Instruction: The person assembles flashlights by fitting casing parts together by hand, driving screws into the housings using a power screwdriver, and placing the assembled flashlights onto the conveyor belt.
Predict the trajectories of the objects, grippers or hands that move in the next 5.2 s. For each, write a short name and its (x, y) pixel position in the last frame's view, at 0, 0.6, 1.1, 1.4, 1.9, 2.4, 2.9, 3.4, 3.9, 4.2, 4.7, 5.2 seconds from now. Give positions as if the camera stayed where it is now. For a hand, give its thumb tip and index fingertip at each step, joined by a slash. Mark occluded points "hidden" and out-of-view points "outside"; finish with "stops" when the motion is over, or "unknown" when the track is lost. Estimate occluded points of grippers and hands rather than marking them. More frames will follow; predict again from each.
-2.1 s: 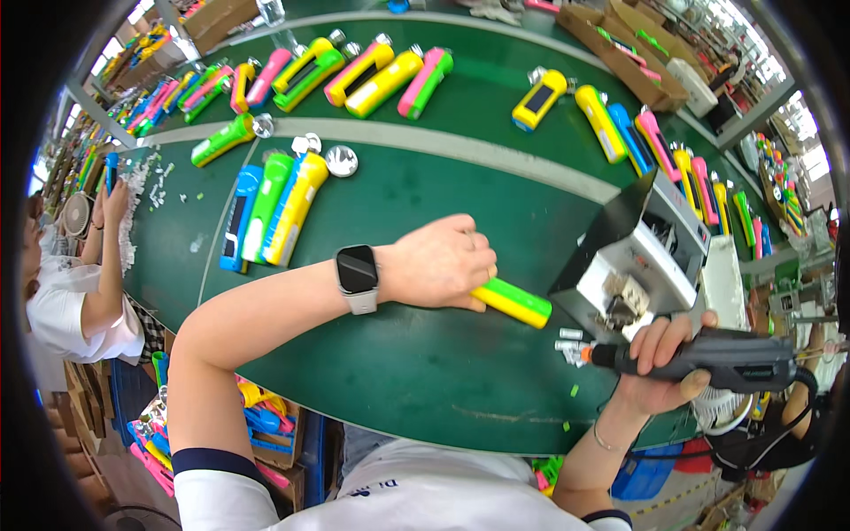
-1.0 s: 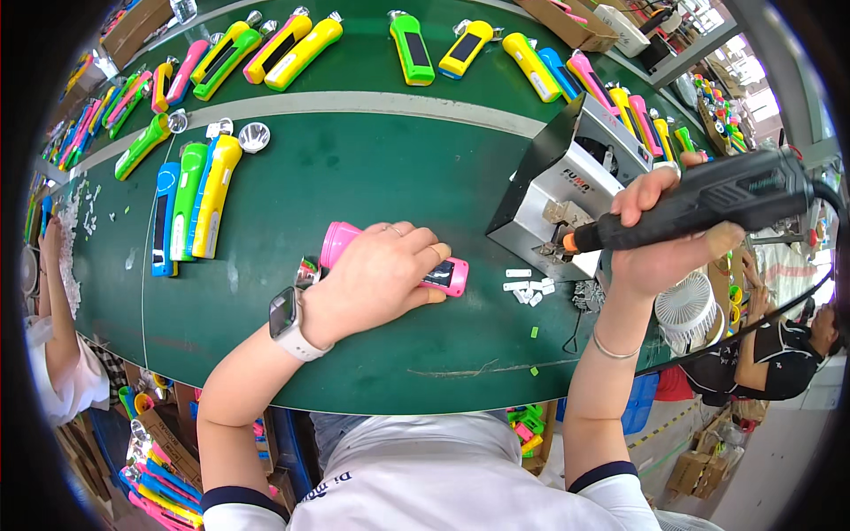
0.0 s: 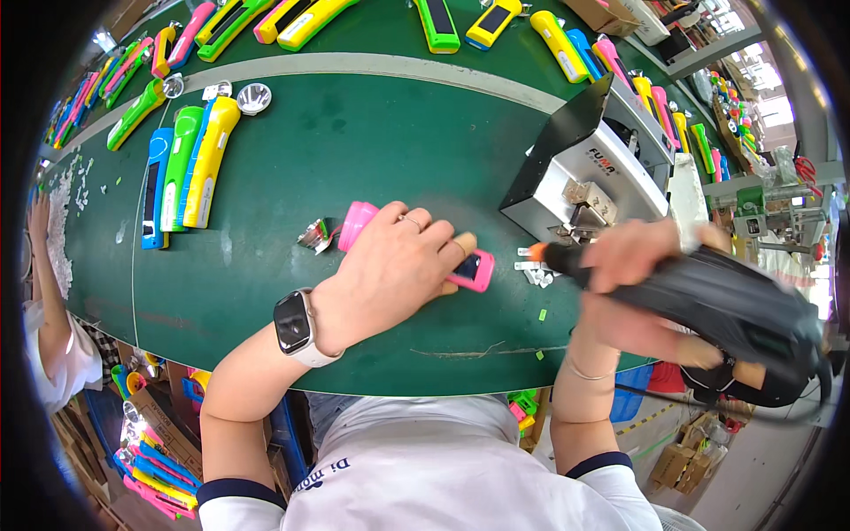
black power screwdriver: (684, 295) (670, 278) (635, 257) (699, 282) (728, 288) (728, 288) (728, 288) (728, 288) (728, 288) (728, 288) (734, 279) (736, 207)
pink and green flashlight: (414, 248) (419, 236) (416, 237) (409, 265) (393, 284) (398, 281) (395, 279) (407, 276) (408, 280) (414, 274) (461, 8) (461, 8)
green and yellow flashlight: (316, 20) (316, 20) (316, 20) (316, 20) (316, 20) (316, 20) (316, 20) (316, 20) (316, 20) (316, 20) (360, 10) (410, 247)
left hand: (445, 289)/(463, 245) (440, 256)/(440, 214) (436, 256)/(440, 213) (407, 278)/(416, 234) (391, 304)/(389, 260) (401, 301)/(391, 268) (403, 291)/(392, 252) (402, 290)/(399, 240) (403, 297)/(404, 253) (393, 281)/(401, 245) (350, 39)/(325, 19) (457, 294)/(471, 245)
right hand: (710, 386)/(712, 224) (718, 356)/(700, 197) (658, 346)/(598, 191) (735, 364)/(725, 222) (432, 307)/(444, 258) (429, 295)/(442, 262) (428, 292)/(439, 257) (436, 267)/(448, 248) (438, 295)/(436, 267) (455, 303)/(464, 252) (741, 301)/(738, 241) (706, 176)/(706, 142)

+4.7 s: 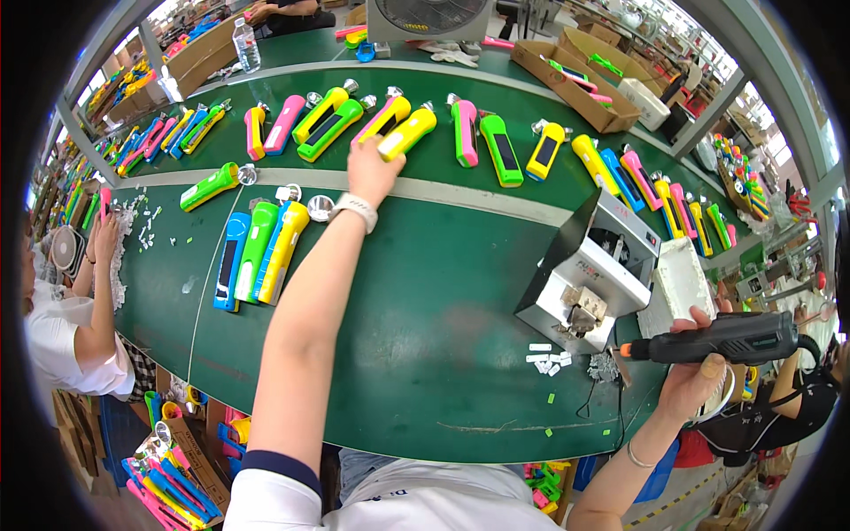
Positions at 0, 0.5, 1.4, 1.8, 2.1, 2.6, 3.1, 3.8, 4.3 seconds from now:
black power screwdriver: (717, 341) (692, 281) (587, 329) (669, 362) (681, 283) (604, 338) (663, 357) (655, 345) (650, 338)
green and yellow flashlight: (406, 134) (446, 338) (441, 338) (453, 331) (451, 326) (448, 325) (441, 357) (452, 334) (465, 304)
left hand: (398, 157)/(377, 137) (480, 379)/(492, 340) (479, 374)/(488, 343) (465, 359)/(479, 322) (469, 347)/(476, 309) (469, 350)/(473, 314) (438, 374)/(444, 334) (485, 330)/(470, 303) (479, 305)/(478, 286)
right hand: (725, 358)/(727, 305) (666, 263)/(673, 232) (552, 349)/(553, 281) (690, 414)/(686, 290) (708, 290)/(670, 230) (638, 406)/(594, 281) (714, 416)/(691, 291) (737, 308)/(701, 296) (711, 361)/(674, 315)

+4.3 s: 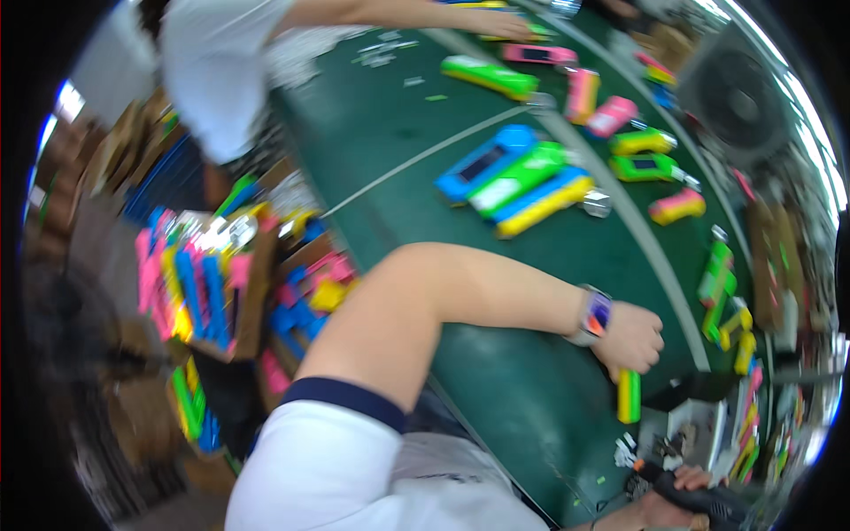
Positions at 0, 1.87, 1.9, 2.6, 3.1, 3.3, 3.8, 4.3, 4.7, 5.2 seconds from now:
black power screwdriver: (691, 494) (701, 463) (702, 461) (711, 496) (693, 521) (723, 498) (691, 497) (696, 469) (691, 505) (693, 506)
green and yellow flashlight: (628, 374) (739, 351) stops
yellow and pink flashlight: (677, 207) (591, 383) (591, 382) (607, 381) (608, 382) (608, 382) (617, 388) (606, 384) (591, 407) (625, 378)
left hand: (614, 375)/(628, 363) (582, 424)/(607, 408) (582, 424)/(607, 409) (587, 405)/(620, 385) (624, 430)/(634, 423) (720, 427)/(732, 421) (609, 391)/(637, 373) (579, 396)/(610, 373) (552, 408)/(582, 385) (582, 376)/(615, 355)
right hand: outside/(710, 491) (675, 518)/(706, 423) (675, 515)/(704, 420) outside/(752, 466) outside/(744, 497) outside/(754, 472) outside/(734, 462) (681, 520)/(707, 424) outside/(728, 477) outside/(728, 475)

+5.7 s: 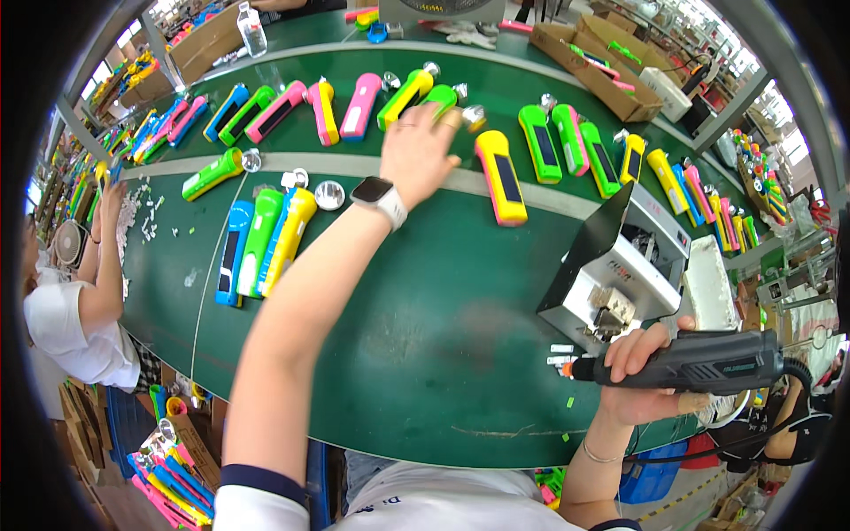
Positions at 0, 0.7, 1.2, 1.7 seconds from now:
black power screwdriver: (684, 364) (727, 329) (672, 357) (660, 363)
green flashlight with solar panel: (433, 106) (475, 337) (469, 338) (463, 336)
left hand: (455, 158)/(457, 116) (512, 385)/(534, 353) (492, 376)/(506, 343) (494, 380)/(508, 347)
right hand: (711, 408)/(682, 310) (755, 380)/(728, 265) (714, 413)/(675, 281) (699, 440)/(673, 297)

